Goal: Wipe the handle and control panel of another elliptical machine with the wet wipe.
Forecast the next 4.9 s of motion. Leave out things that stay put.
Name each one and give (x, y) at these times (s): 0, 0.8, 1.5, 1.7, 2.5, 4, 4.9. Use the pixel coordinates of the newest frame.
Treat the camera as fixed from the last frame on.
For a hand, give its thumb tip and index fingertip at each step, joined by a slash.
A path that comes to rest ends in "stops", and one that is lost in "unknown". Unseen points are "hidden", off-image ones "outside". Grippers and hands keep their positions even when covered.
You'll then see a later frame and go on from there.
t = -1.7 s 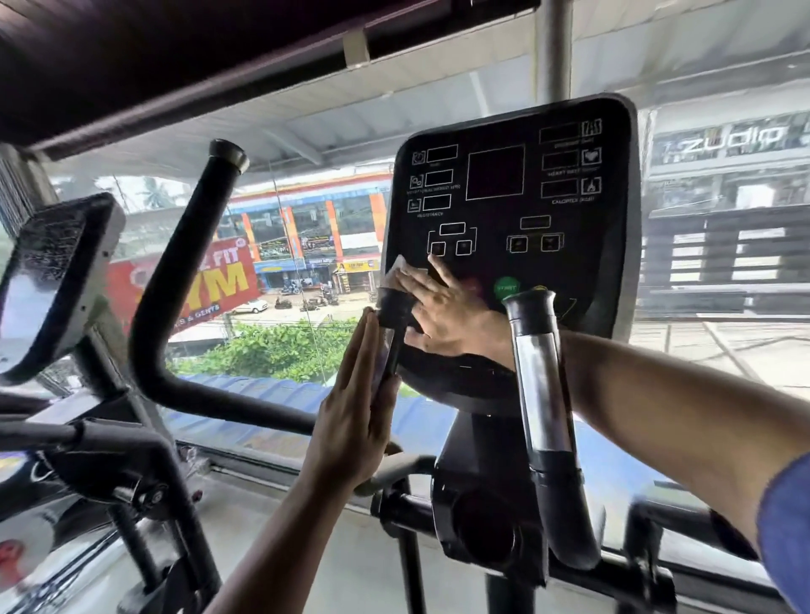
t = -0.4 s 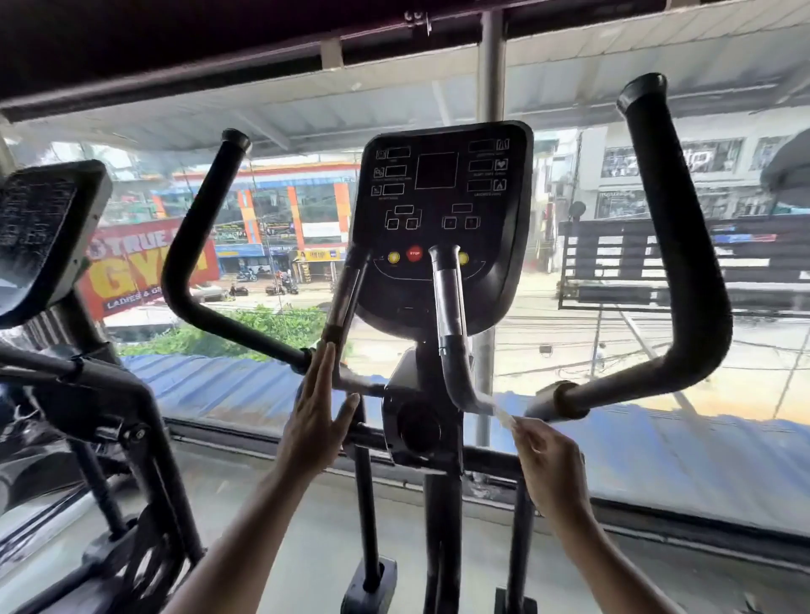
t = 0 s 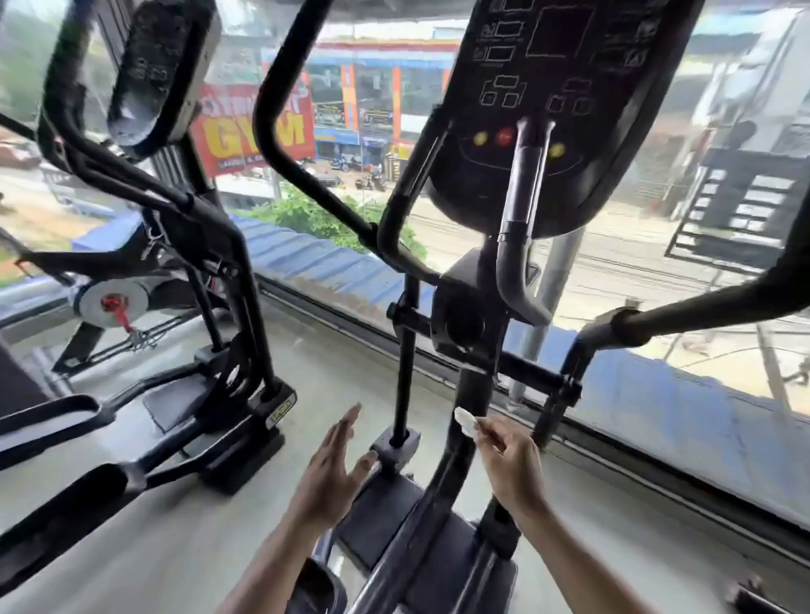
white wet wipe: (466, 422) outside hidden hidden hidden hidden hidden
left hand: (373, 451)/(357, 404) outside unknown
right hand: (474, 430)/(466, 425) outside unknown

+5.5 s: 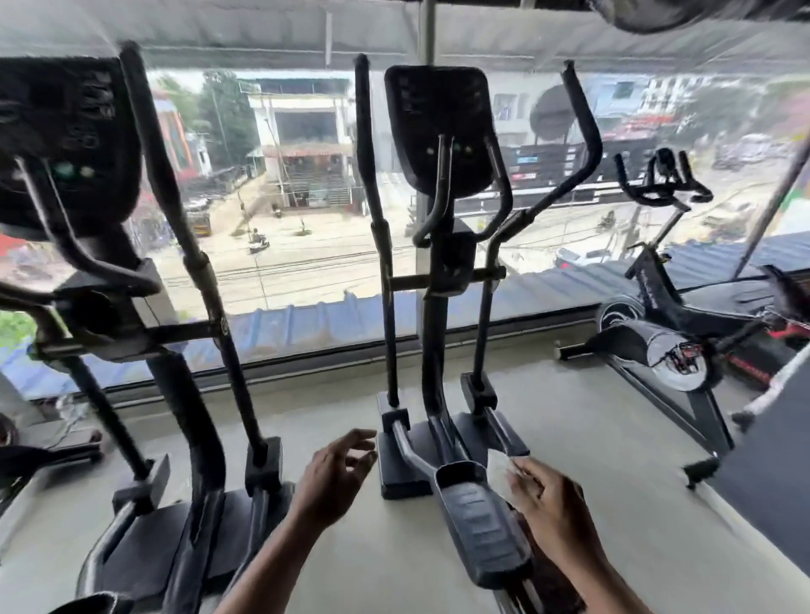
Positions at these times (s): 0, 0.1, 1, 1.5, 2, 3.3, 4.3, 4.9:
white wet wipe: (500, 472) (491, 436) (442, 252) (456, 169) (439, 139) (455, 138) (436, 156) (454, 143)
left hand: (377, 449)/(383, 434) (387, 416)/(395, 401) (395, 243)/(400, 235) (417, 170)/(412, 158) (427, 149)/(417, 140) (425, 156)/(421, 148) (424, 153)/(420, 146) (422, 157)/(416, 139)
right hand: (503, 472)/(501, 466) (494, 441)/(491, 438) (443, 252)/(444, 250) (456, 179)/(457, 169) (444, 139)/(441, 139) (451, 141)/(446, 143) (450, 156)/(443, 154) (453, 150)/(451, 150)

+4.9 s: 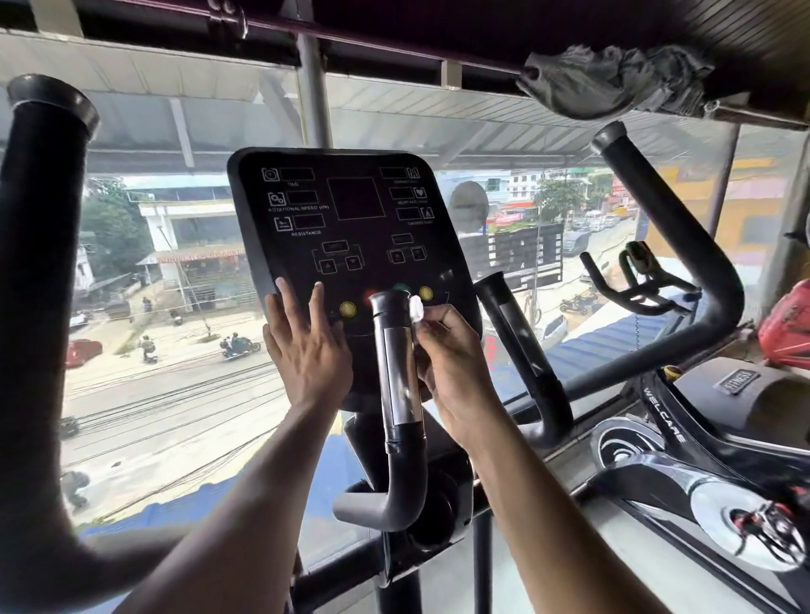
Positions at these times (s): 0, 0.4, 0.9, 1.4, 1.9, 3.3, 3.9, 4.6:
white wet wipe: (415, 309) (416, 331) (420, 344) (376, 378) (424, 377) (364, 309) (378, 363) (381, 382)
left hand: (333, 326)/(313, 289) (339, 309)/(304, 285) (329, 313)/(307, 288) stops
right hand: (415, 327)/(409, 326) (419, 343)/(413, 343) (420, 366)/(416, 366) (415, 355)/(406, 364) (424, 392)/(420, 390) (388, 314)/(370, 332) (405, 367)/(379, 378) (397, 406)/(378, 416)

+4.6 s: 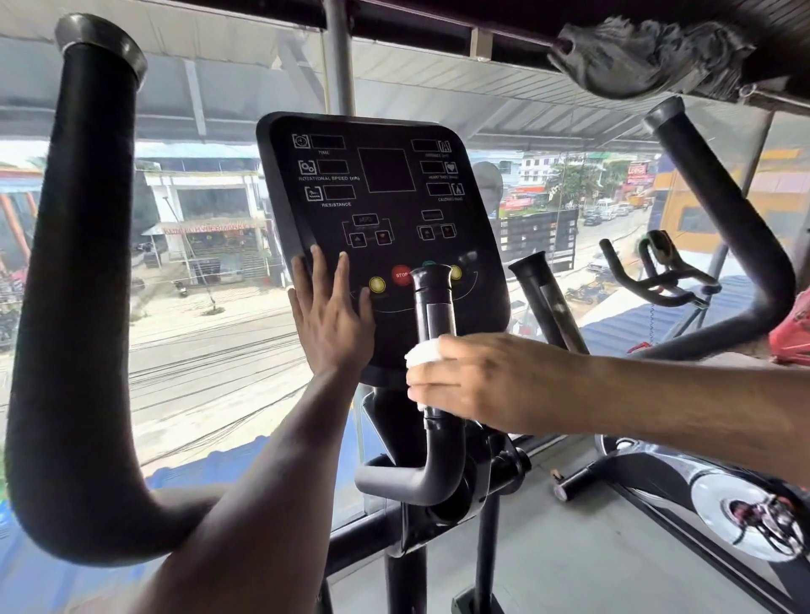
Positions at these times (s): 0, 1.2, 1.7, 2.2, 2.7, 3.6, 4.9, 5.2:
white wet wipe: (423, 358) (399, 285) (405, 312) (417, 376) (469, 424) (460, 449) hidden hidden
left hand: (360, 288)/(337, 256) (358, 290)/(341, 262) (359, 288)/(343, 263) (358, 289)/(345, 265) (362, 288)/(347, 266) (462, 317)/(459, 281) (445, 340)/(450, 298) (444, 344)/(449, 301)
right hand: (441, 382)/(417, 392) (391, 276)/(408, 310) (449, 290)/(411, 299) (468, 326)/(411, 375) (467, 434)/(443, 412) (464, 483)/(460, 448) (445, 484)/(436, 458) (456, 493)/(447, 469)

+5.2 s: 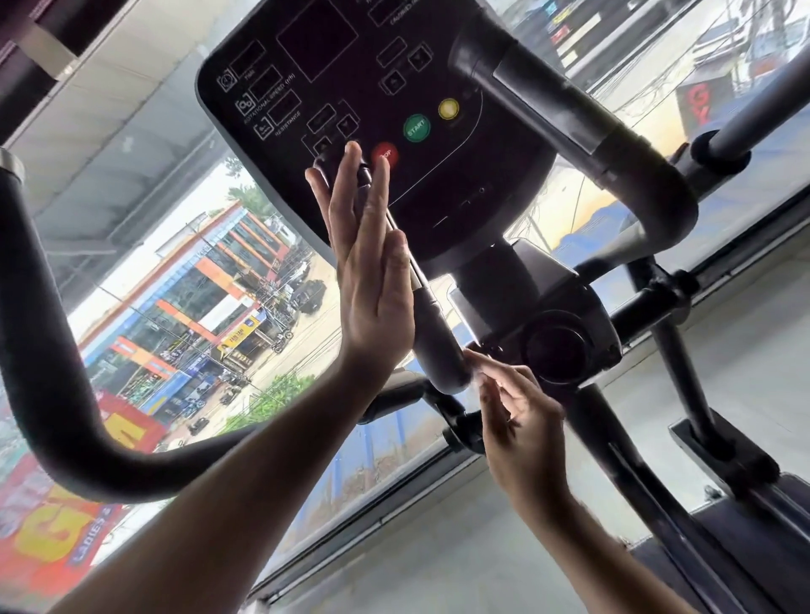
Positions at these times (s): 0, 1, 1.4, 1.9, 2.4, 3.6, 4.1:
white wet wipe: hidden hidden (476, 384) (481, 381) (487, 377) (430, 371) (425, 360)
left hand: (388, 232)/(379, 176) (388, 233)/(382, 174) (392, 234)/(385, 178) (388, 234)/(381, 179) (392, 230)/(380, 179) (372, 221)/(349, 196) (366, 222)/(351, 196)
right hand: (484, 374)/(467, 353) (473, 381)/(452, 346) (481, 405)/(458, 356) (478, 402)/(464, 346) (467, 379)/(455, 360) (439, 380)/(425, 372) (436, 382)/(417, 366)

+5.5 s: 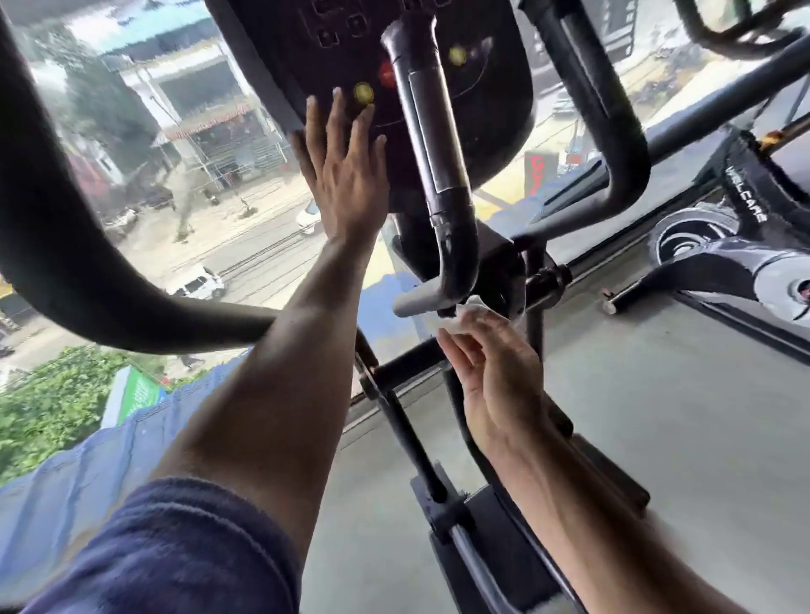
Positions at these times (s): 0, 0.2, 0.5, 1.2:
white wet wipe: (456, 318) (434, 293) (421, 299) (410, 309)
right hand: (456, 316)/(455, 305) (446, 300)/(447, 289) (428, 310)/(429, 294) (405, 315)/(414, 305)

